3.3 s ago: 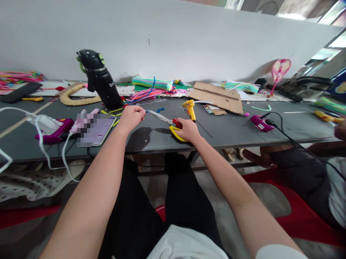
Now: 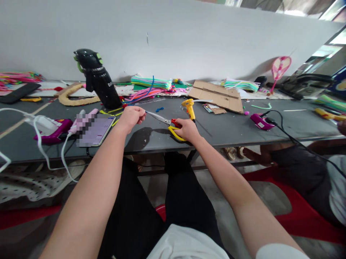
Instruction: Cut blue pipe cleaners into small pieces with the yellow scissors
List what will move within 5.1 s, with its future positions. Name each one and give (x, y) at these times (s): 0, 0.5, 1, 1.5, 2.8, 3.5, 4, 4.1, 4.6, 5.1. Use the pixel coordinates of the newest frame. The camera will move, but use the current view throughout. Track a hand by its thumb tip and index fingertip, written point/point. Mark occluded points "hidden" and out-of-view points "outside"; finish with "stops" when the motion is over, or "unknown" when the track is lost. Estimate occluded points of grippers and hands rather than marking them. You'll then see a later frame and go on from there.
yellow and red handled scissors: (171, 123) (172, 122) (171, 123) (173, 120) (177, 117) (173, 120) (173, 120) (173, 121) (173, 121) (171, 123)
short blue pipe cleaner piece: (146, 112) (144, 113) (118, 128) (115, 126) stops
short blue pipe cleaner piece: hidden hidden hidden hidden (150, 102) (149, 109) (149, 113) (149, 114) (147, 112) (146, 110)
left hand: (146, 114)/(145, 116) (144, 115)/(143, 117) (116, 127)/(114, 127) (118, 117)/(115, 115) (153, 106)/(150, 103) (150, 111)/(145, 107) (151, 118)/(149, 115) (151, 118)/(150, 116) (149, 114)/(146, 115) (145, 111)/(145, 113)
right hand: (174, 130)/(177, 129) (172, 127)/(177, 125) (173, 128)/(177, 126) (174, 127)/(178, 125) (175, 123)/(181, 123) (174, 126)/(179, 124) (173, 126)/(178, 125) stops

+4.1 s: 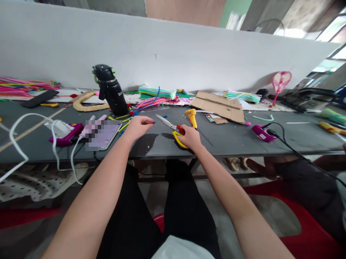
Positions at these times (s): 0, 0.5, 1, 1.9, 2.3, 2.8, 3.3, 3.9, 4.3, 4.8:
left hand: (155, 126)/(154, 124) (154, 122)/(151, 123) (150, 119)/(150, 120) stops

